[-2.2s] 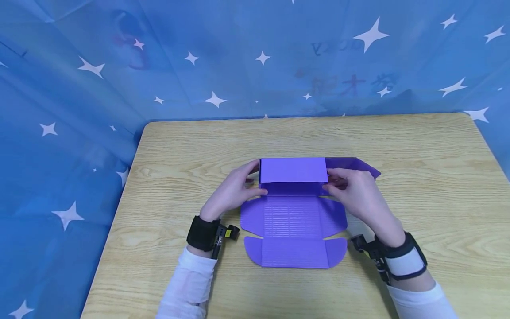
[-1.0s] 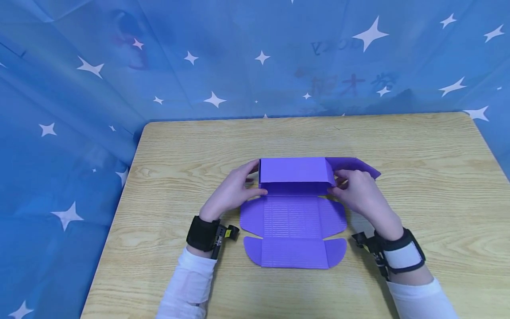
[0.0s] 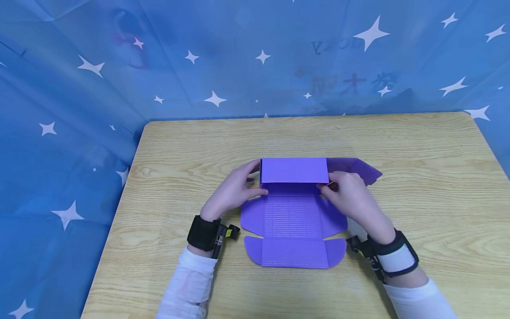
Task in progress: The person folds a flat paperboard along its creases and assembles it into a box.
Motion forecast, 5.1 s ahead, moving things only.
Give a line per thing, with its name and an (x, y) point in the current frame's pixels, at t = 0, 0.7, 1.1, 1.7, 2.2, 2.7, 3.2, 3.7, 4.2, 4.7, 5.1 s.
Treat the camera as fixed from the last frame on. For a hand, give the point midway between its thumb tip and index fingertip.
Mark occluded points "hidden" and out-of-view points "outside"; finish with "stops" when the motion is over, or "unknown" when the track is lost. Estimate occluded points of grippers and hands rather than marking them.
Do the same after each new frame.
right hand: (321, 188) (324, 189) (323, 188) (322, 175) (339, 164) (341, 167) (344, 186) (338, 197) (330, 200) (325, 199) (319, 185)

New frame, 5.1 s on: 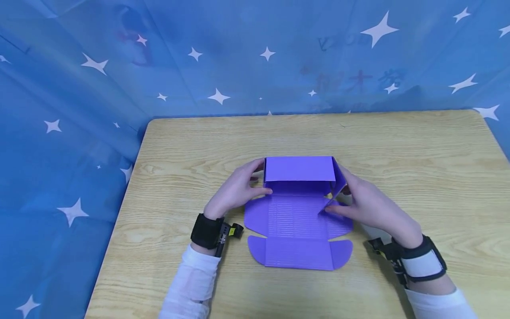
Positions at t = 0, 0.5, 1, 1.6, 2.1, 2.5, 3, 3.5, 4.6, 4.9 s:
right hand: (324, 184) (320, 182) (327, 173) (331, 174) (332, 174) (334, 175) (326, 184) (326, 186) (337, 187) (344, 202)

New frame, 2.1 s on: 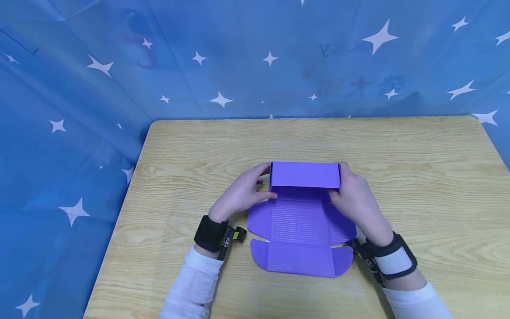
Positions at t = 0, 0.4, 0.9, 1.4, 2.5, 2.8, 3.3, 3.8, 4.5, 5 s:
left hand: (276, 178) (276, 179) (276, 180) (276, 181) (276, 180) (276, 180) (275, 178) (270, 182) (272, 161) (278, 167)
right hand: (333, 177) (334, 178) (326, 187) (326, 188) (338, 190) (345, 205) (346, 215) (340, 181) (361, 188) (360, 196)

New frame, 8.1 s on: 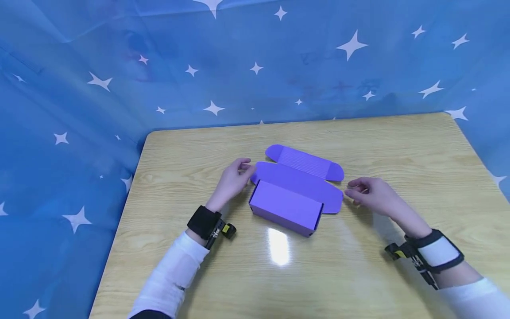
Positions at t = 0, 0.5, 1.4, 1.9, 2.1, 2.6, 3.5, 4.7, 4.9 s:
purple paperboard box: (292, 192) (290, 193) (285, 182) (285, 177) (286, 173) (285, 170) stops
left hand: (252, 164) (254, 169) (240, 170) (239, 157) (239, 155) (239, 155) (239, 155) (251, 157) (251, 158)
right hand: (343, 188) (333, 196) (321, 164) (328, 154) (330, 152) (331, 155) (330, 156) (314, 158) (314, 158)

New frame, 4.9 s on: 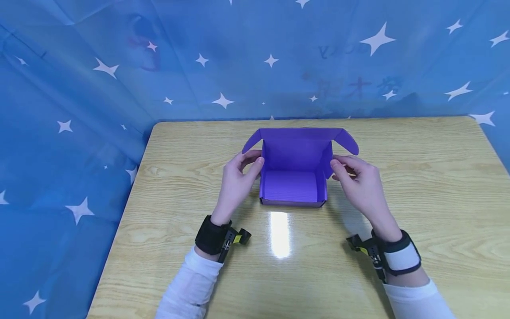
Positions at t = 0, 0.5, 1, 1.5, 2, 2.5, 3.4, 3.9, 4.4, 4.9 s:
left hand: (262, 156) (263, 158) (264, 161) (264, 163) (264, 161) (261, 153) (282, 145) (280, 149) (282, 157) (283, 164)
right hand: (329, 160) (328, 162) (327, 166) (327, 168) (326, 168) (328, 165) (317, 143) (313, 153) (313, 158) (312, 165)

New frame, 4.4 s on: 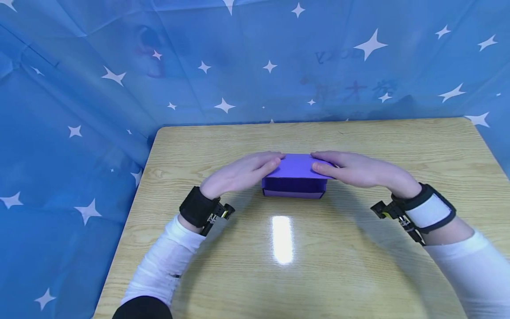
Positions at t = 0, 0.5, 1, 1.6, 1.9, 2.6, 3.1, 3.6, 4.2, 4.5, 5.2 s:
purple paperboard box: (296, 175) (295, 175) (295, 177) (295, 181) (295, 181) (295, 180) (294, 179) (295, 176) (294, 177) (296, 178) (302, 188)
left hand: (281, 158) (282, 165) (282, 174) (283, 184) (283, 186) unknown
right hand: (310, 159) (309, 165) (309, 174) (308, 185) (308, 187) (307, 185) (305, 181) (304, 180) (304, 181) (306, 181) (316, 178)

